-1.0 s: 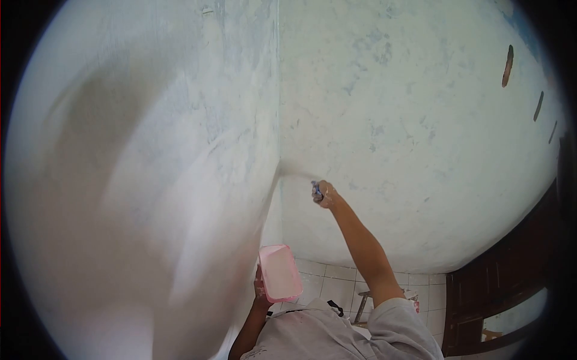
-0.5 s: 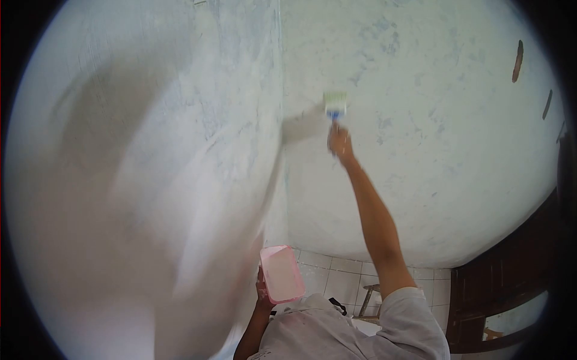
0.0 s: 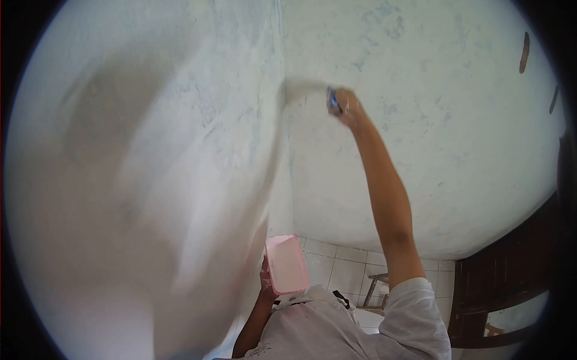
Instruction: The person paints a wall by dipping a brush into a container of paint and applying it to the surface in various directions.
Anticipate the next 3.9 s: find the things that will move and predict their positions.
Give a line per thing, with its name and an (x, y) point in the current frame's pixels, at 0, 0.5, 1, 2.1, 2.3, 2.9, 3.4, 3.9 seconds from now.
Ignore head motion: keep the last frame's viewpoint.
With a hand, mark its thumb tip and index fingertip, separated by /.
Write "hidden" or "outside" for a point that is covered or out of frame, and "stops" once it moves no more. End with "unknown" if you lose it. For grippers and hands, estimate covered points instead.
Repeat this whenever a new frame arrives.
paintbrush with blue handle: (333, 98) (325, 159) (341, 59) (326, 159) (318, 155) (310, 165) (307, 81) (304, 158)
right hand: (330, 90)/(334, 98) (321, 158)/(316, 168) (336, 72)/(332, 86) (322, 163)/(319, 166) (313, 149)/(313, 154) (305, 165)/(302, 166) (302, 99)/(298, 101) (303, 147)/(304, 153)

